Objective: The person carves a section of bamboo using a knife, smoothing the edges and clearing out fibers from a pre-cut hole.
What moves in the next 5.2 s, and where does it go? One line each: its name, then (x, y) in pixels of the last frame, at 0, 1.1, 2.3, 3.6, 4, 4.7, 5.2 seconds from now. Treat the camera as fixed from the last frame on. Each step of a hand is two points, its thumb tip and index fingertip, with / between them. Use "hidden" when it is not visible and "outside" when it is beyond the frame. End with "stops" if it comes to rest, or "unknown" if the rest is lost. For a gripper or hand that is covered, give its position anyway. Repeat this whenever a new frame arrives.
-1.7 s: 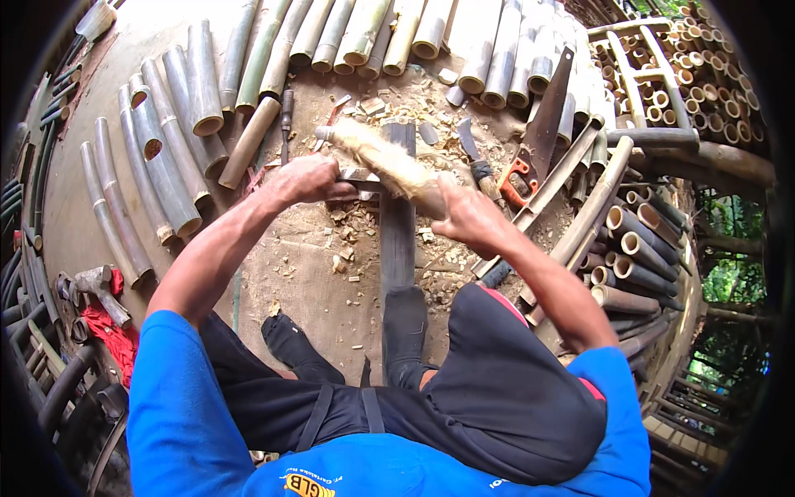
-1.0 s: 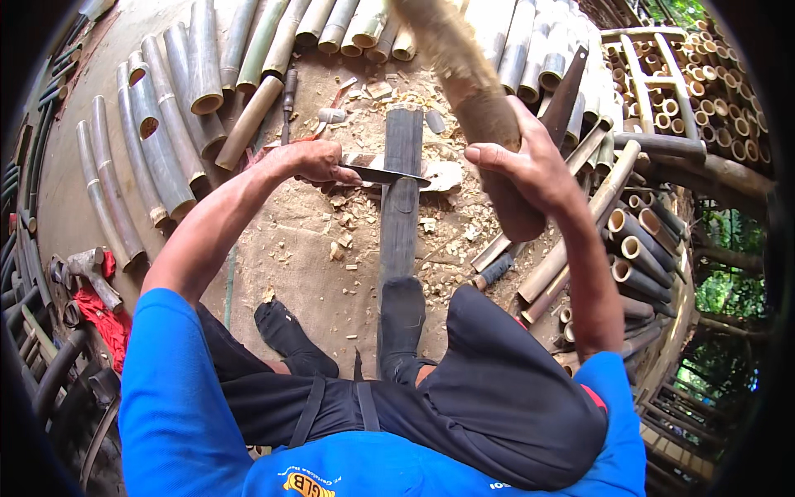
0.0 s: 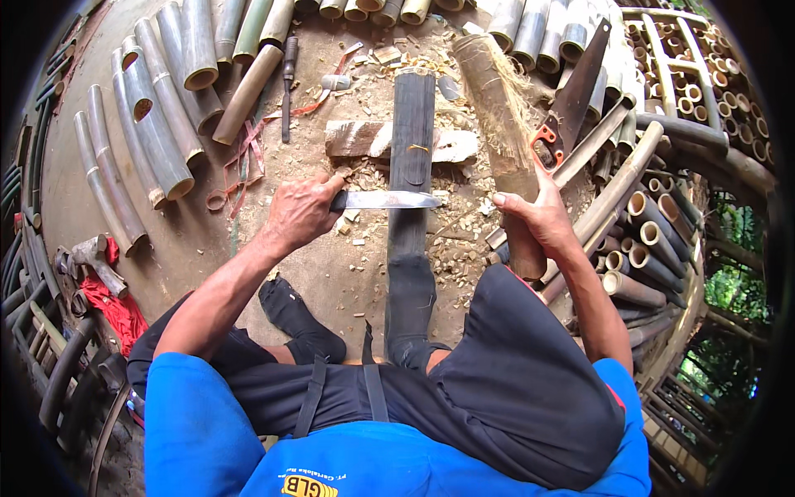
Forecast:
frayed wooden club mallet: (507, 149) (440, 222) (440, 196) (517, 130) (469, 134) (451, 105) (467, 108)
straight knife with black handle: (370, 200) (373, 191) (360, 183) (367, 140) (358, 141) (358, 144) (365, 194)
left hand: (340, 206)/(330, 189) (327, 186)/(323, 187) (324, 181)/(320, 183) (349, 148)/(320, 146) (342, 151)/(315, 147) (341, 153)/(311, 152) (335, 190)/(324, 175)
right hand: (495, 195)/(506, 155) (475, 206)/(469, 184) (473, 198)/(472, 182) (499, 205)/(518, 156) (468, 214)/(499, 149) (446, 161)/(471, 108) (466, 170)/(479, 108)

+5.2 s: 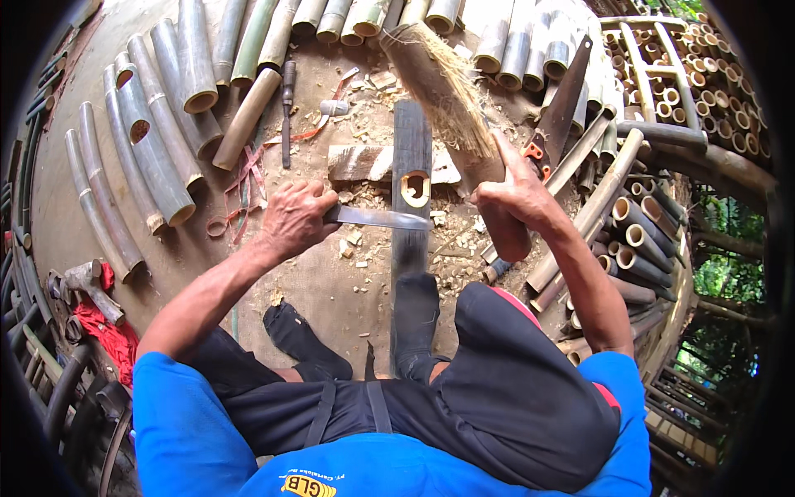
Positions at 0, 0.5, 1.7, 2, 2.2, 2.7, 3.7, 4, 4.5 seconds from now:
frayed wooden club mallet: (465, 133) (420, 251) (423, 253) (415, 276) (429, 193) (499, 161) (479, 212) (481, 181) (447, 240)
straight knife with black handle: (365, 217) (358, 209) (361, 204) (358, 200) (328, 197) (388, 169) (383, 174) (377, 213) (376, 205)
left hand: (335, 215)/(324, 200) (320, 209)/(318, 206) (320, 200)/(318, 200) (318, 198)/(317, 198) (328, 198)/(318, 200) (370, 181)/(345, 180) (362, 189)/(335, 188) (345, 217)/(335, 207) (336, 202)/(330, 203)
right hand: (466, 192)/(474, 132) (456, 240)/(438, 211) (449, 233)/(433, 214) (439, 245)/(429, 229) (454, 192)/(449, 168) (492, 203)/(516, 157) (493, 262)/(501, 224) (495, 233)/(508, 185) (469, 220)/(463, 201)

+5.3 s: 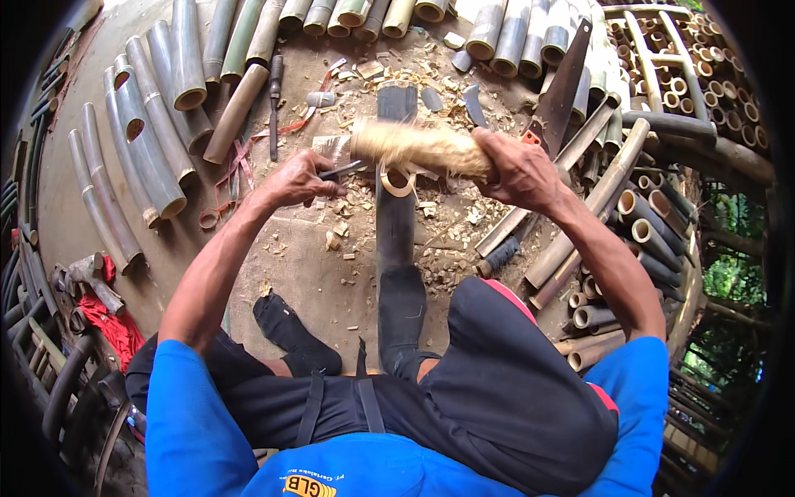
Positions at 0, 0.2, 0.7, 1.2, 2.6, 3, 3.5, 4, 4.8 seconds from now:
frayed wooden club mallet: (443, 150) (483, 122) (438, 138) (449, 164) (562, 197) (555, 218) stops
straight knife with black handle: (347, 169) (345, 165) (346, 162) (271, 215) (232, 242) stops
curved carving knife with wrapped handle: (479, 123) (479, 123) (479, 123) (479, 123) (479, 123) (502, 140) (558, 240) (414, 283) (381, 59)
left hand: (342, 191)/(333, 191) (333, 172)/(314, 173) (330, 166)/(303, 168) (265, 234)/(250, 214) (281, 208)/(283, 218) (303, 245)/(306, 239) (314, 210)/(309, 192) (471, 249)/(525, 221) (457, 149)/(418, 98)
right hand: (480, 175)/(480, 140) (478, 170)/(494, 125) (435, 190)/(446, 142) (449, 214)/(458, 175) (528, 203)/(548, 190) (469, 136)/(482, 118) (540, 147)/(533, 137) (445, 206)/(440, 193) (424, 159)/(420, 146)

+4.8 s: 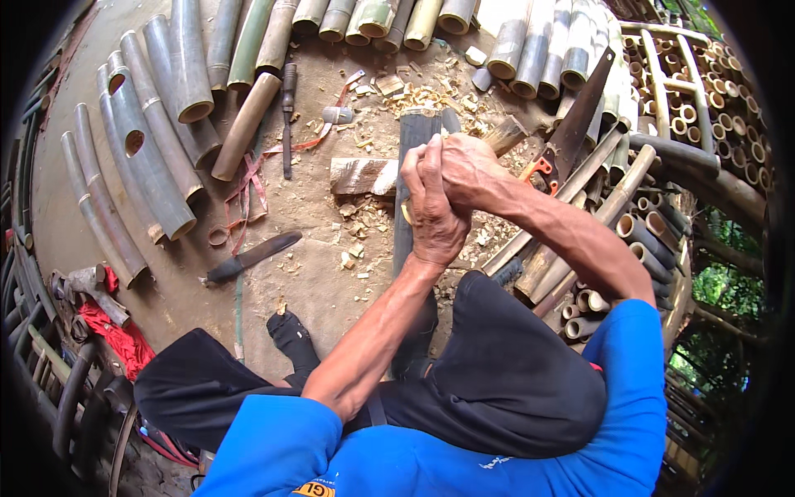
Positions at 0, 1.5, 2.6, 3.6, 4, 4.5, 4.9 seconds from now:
curved carving knife with wrapped handle: (455, 168) (428, 284) (368, 239) (374, 228) (376, 282) (359, 263) (376, 257)
left hand: (477, 187)/(446, 138) (407, 314)/(391, 290) (342, 272)/(325, 261) (345, 254)/(331, 244) (338, 290)/(339, 284) (350, 304)/(336, 291) (342, 284)/(339, 271)
right hand: (440, 187)/(437, 174) (420, 234)/(413, 255) (400, 211)/(387, 216) (396, 212)/(387, 212) (404, 249)/(388, 249) (395, 234)/(383, 245) (400, 242)/(383, 251)

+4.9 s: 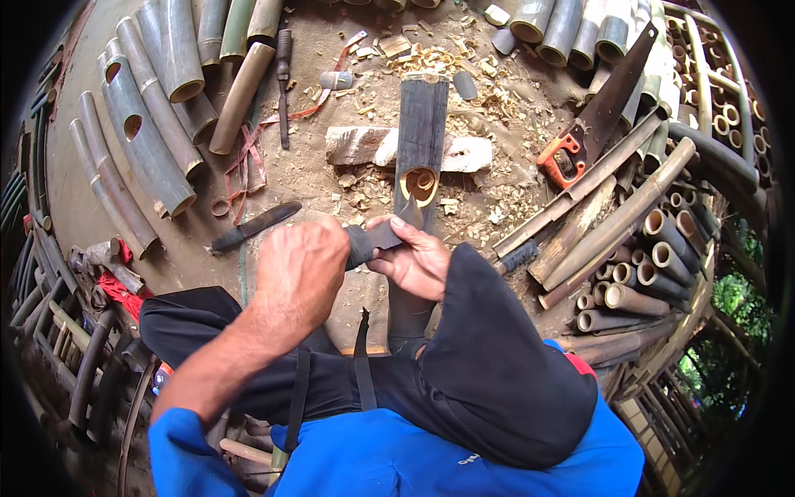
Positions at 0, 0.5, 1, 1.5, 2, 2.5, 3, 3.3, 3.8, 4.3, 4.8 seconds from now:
curved carving knife with wrapped handle: (355, 245) (425, 271) (362, 190) (349, 197) (456, 236) (458, 134) (475, 163) (468, 176) (456, 227) (457, 223) (451, 222)
left hand: (328, 265)/(325, 251) (432, 297)/(415, 283) (326, 194)/(329, 188) (329, 221)/(321, 205) (466, 282)/(500, 253) (471, 162)/(435, 99) (482, 169)/(490, 104) (491, 185)/(476, 108) (471, 256)/(505, 207) (475, 256)/(507, 202) (453, 257)/(493, 215)
right hand: (395, 220)/(376, 228) (425, 218)/(422, 237) (402, 182)/(383, 177) (394, 184)/(376, 182) (438, 236)/(438, 227) (451, 151)/(451, 142) (468, 160)/(470, 138) (475, 172)/(470, 154) (447, 245)/(444, 220) (450, 244)/(437, 217) (434, 241)/(430, 214)

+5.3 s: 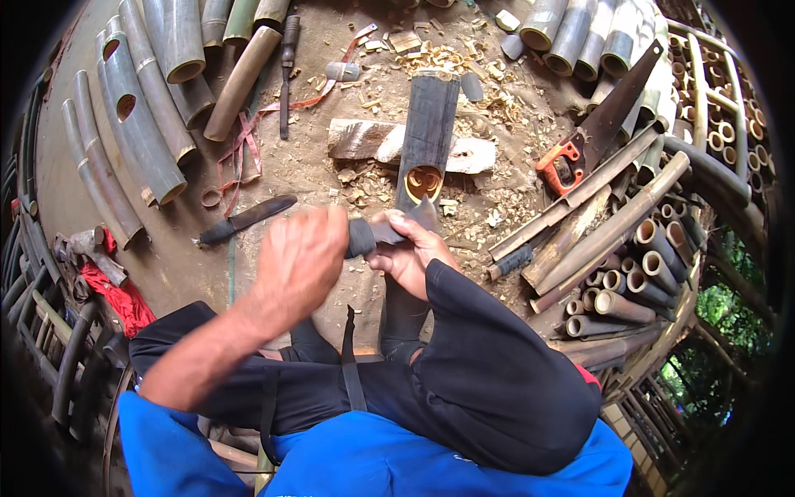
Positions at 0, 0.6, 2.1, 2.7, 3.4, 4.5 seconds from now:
curved carving knife with wrapped handle: (358, 236) (400, 273) (480, 176) (482, 175) (489, 216) (463, 239)
left hand: (327, 239)/(327, 228) (406, 294)/(391, 275) (504, 187)/(541, 141) (509, 195)/(544, 147) (500, 232)/(534, 155) (450, 274)/(489, 244)
right hand: (400, 215)/(382, 219) (417, 220)/(413, 244) (483, 173)/(483, 153) (491, 177)/(500, 158) (483, 241)/(469, 213) (443, 254)/(449, 231)

